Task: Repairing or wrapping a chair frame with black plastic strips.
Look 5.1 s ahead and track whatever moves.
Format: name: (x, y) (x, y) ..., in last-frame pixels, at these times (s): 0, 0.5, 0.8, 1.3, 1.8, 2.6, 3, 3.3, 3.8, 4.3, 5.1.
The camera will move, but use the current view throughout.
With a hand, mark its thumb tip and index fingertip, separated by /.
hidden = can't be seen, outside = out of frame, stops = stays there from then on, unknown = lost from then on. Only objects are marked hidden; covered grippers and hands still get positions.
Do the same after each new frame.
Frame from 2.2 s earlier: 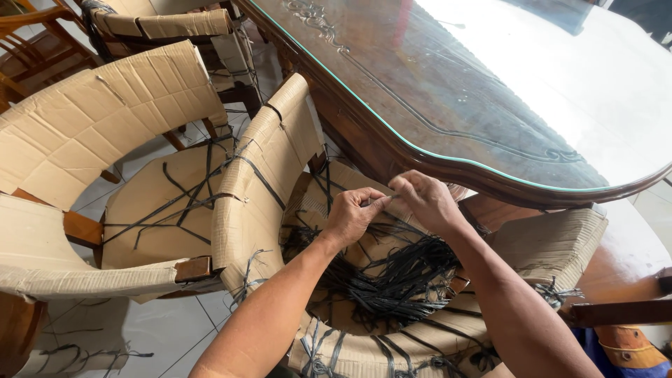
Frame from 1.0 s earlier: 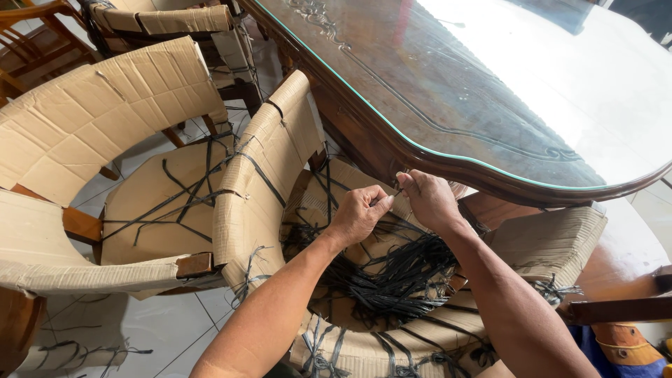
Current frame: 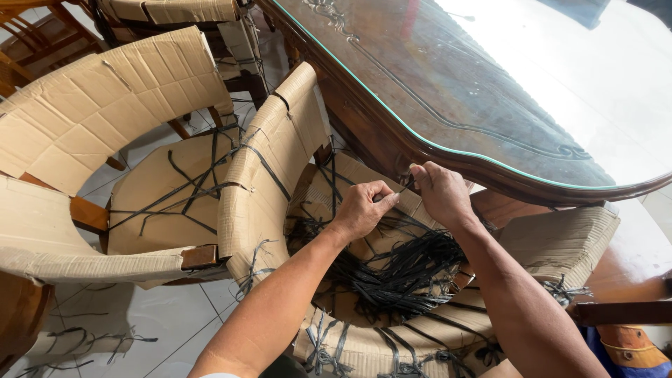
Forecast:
black plastic strip: (403, 188) (404, 186) (405, 186) (404, 188) (403, 192) (384, 175) (385, 178) (383, 178) (386, 176) (393, 175) (400, 168)
left hand: (395, 201)/(396, 204) (397, 198)/(398, 198) (396, 201)/(395, 202) (398, 202)/(395, 202) (398, 211)/(392, 210) (364, 166)/(364, 175) (360, 171)/(362, 179) (354, 157)/(361, 184) (356, 158)/(356, 185) (366, 166)/(365, 181) (375, 170)/(369, 178)
right hand: (414, 169)/(419, 187) (416, 168)/(421, 190) (416, 167)/(421, 187) (416, 164)/(421, 183) (412, 162)/(413, 160) (407, 189)/(406, 185) (412, 186)/(413, 186) (413, 184)/(414, 185) (415, 180)/(417, 182) (427, 170)/(425, 184) (425, 169)/(428, 164)

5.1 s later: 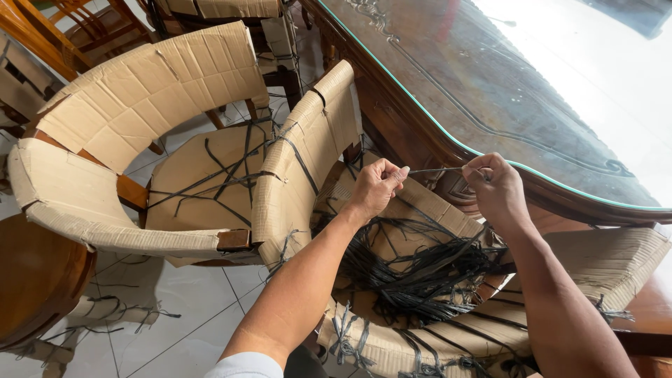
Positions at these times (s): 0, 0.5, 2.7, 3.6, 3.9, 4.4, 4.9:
black plastic strip: (435, 169) (430, 172) hidden (477, 295) (509, 291) (581, 321) (592, 301)
left hand: (408, 169)/(401, 177) (404, 165)/(400, 178) (396, 208)/(387, 217) (465, 283)/(467, 278) (500, 249)/(503, 258) (588, 266)/(579, 269) (596, 316)/(595, 315)

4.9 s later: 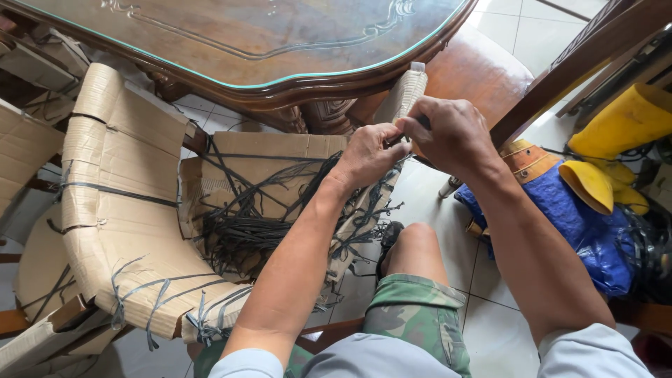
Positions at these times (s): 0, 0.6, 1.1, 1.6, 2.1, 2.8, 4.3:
black plastic strip: (399, 138) (393, 123) (411, 121) (406, 122) (391, 133) (397, 129) (403, 120)
left hand: (407, 148)/(410, 147) (409, 123)/(406, 148) (404, 125)/(408, 137) (401, 125)/(396, 144) (391, 115)/(389, 135) (392, 119)/(382, 134) (413, 136)/(409, 136)
right hand: (402, 126)/(411, 129) (409, 108)/(410, 114) (433, 91)/(437, 102) (412, 128)/(408, 90) (390, 136)/(391, 128) (399, 128)/(398, 132) (422, 97)/(410, 93)

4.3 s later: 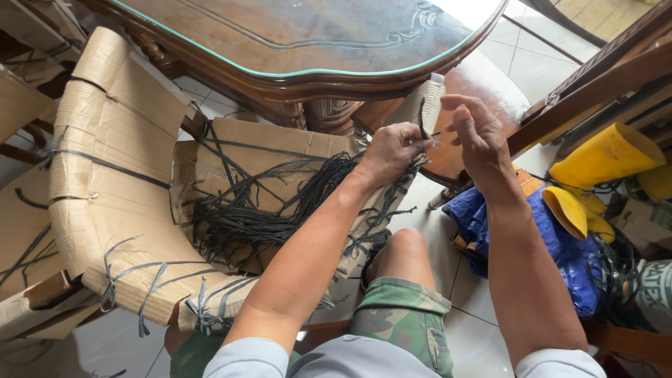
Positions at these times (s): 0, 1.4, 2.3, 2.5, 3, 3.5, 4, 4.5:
black plastic strip: (425, 131) (422, 137) (424, 138) (423, 137) (423, 142) (422, 143) (429, 144) (396, 134)
left hand: (433, 148)/(428, 147) (414, 141)/(418, 120) (418, 144)/(414, 136) (418, 145)/(413, 134) (413, 138)/(412, 137) (413, 140)/(410, 138) (411, 142)/(406, 142) (270, 121)/(267, 126)
right hand: (451, 111)/(437, 105) (423, 136)/(421, 130) (427, 131)/(425, 138) (425, 130)/(424, 140) (424, 132)/(424, 140) (427, 131)/(428, 136) (445, 137)/(438, 144) (427, 103)/(426, 89)

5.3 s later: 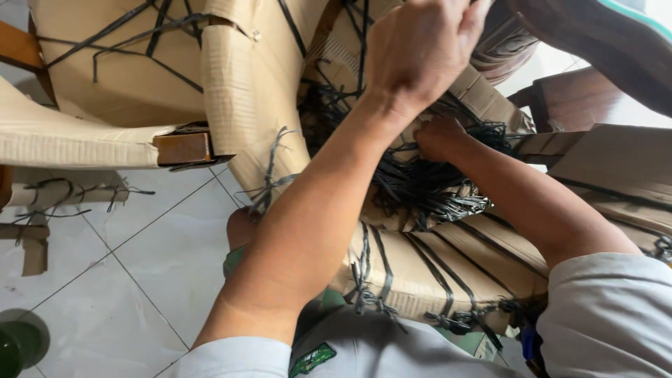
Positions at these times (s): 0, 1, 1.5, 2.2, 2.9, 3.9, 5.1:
black plastic strip: hidden outside outside outside outside outside (503, 8)
left hand: outside/(467, 25) outside outside outside outside outside/(391, 2) outside/(391, 15)
right hand: (425, 148)/(427, 142) (604, 5)/(589, 31) outside/(626, 14) outside outside outside outside

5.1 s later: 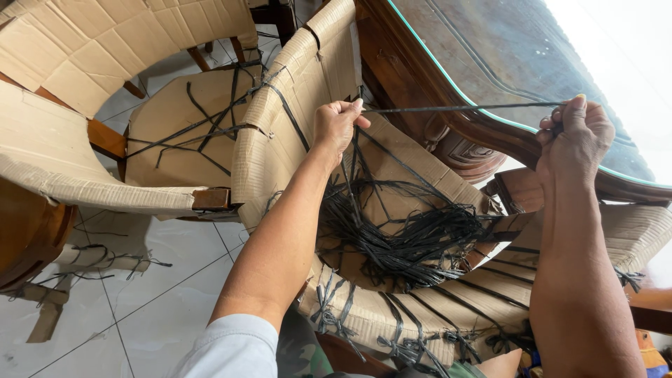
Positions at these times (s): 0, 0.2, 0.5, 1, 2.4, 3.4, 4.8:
black plastic strip: (436, 108) (436, 110) (445, 113) (441, 112) (442, 111) (430, 138) (491, 243)
left hand: (358, 102)/(362, 112) (360, 109)/(364, 111) (370, 114)/(367, 130) (362, 100)/(361, 126) (364, 100)/(363, 125) (411, 142)/(412, 152) (445, 214)/(435, 216)
right hand: (582, 94)/(571, 104) (584, 94)/(574, 104) (597, 96)/(587, 104) (606, 95)/(585, 110) (611, 95)/(589, 112) (456, 119)/(465, 102) (511, 257)/(501, 260)

